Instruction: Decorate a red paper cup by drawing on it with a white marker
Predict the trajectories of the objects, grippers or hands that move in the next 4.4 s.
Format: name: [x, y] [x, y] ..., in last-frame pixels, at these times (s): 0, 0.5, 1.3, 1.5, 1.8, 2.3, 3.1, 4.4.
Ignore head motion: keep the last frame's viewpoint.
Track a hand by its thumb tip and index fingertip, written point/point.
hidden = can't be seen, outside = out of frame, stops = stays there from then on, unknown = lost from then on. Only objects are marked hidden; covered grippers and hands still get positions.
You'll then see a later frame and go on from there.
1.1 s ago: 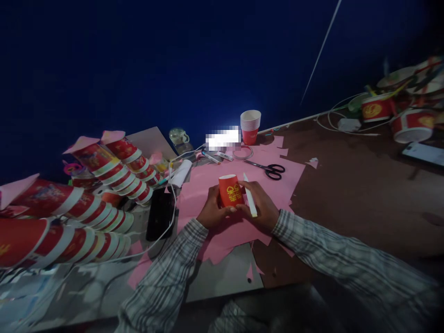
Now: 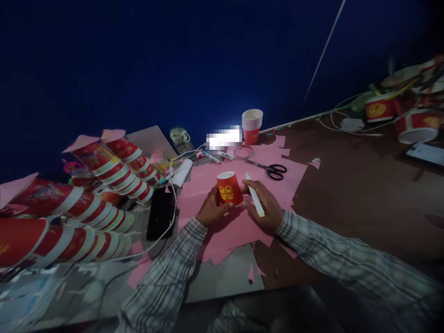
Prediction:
white marker: [255, 196] [252, 194] [260, 189] [256, 191] [257, 191] [261, 190] [257, 190] [266, 200]
left hand: [236, 204]/[229, 184] [241, 208]/[224, 180] [238, 208]/[223, 178] [240, 208]/[221, 178] [240, 206]/[232, 181] [236, 205]/[229, 183] [237, 202]/[230, 179] [234, 202]/[228, 184]
right hand: [243, 201]/[241, 182] [238, 202]/[239, 179] [246, 192]/[242, 176] [242, 198]/[241, 177] [244, 196]/[242, 177] [248, 192]/[247, 176] [243, 194]/[243, 178] [254, 195]/[246, 193]

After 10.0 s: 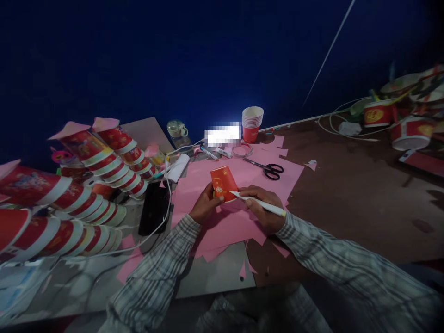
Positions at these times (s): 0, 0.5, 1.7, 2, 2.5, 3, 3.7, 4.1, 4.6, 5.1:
right hand: [245, 199]/[238, 196] [246, 199]/[240, 199] [248, 192]/[242, 191] [248, 193]/[242, 192] [249, 194]/[243, 195] [248, 194]/[241, 191] [249, 194]/[242, 194] [249, 193]/[242, 190] stops

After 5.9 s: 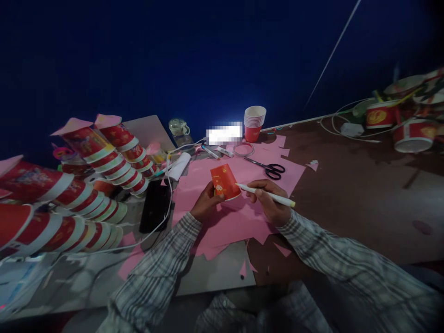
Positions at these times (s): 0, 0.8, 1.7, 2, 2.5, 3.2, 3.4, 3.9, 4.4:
right hand: [256, 189]/[247, 187] [263, 185]/[253, 183] [256, 190]/[248, 189] [255, 192]/[247, 189] [252, 195]/[244, 193] [247, 193]/[241, 192] [249, 193]/[244, 190] stops

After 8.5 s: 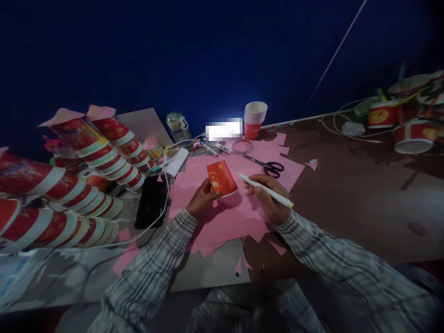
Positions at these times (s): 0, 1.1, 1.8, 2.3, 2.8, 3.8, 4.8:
white marker: [266, 190] [259, 199] [256, 202] [259, 201] [256, 199] [258, 188] [254, 190]
right hand: [255, 186]/[249, 179] [247, 200]/[240, 190] [245, 201]/[236, 194] [245, 197]/[238, 192] [244, 196]/[238, 191] [246, 190]/[246, 172] [241, 196]/[242, 175]

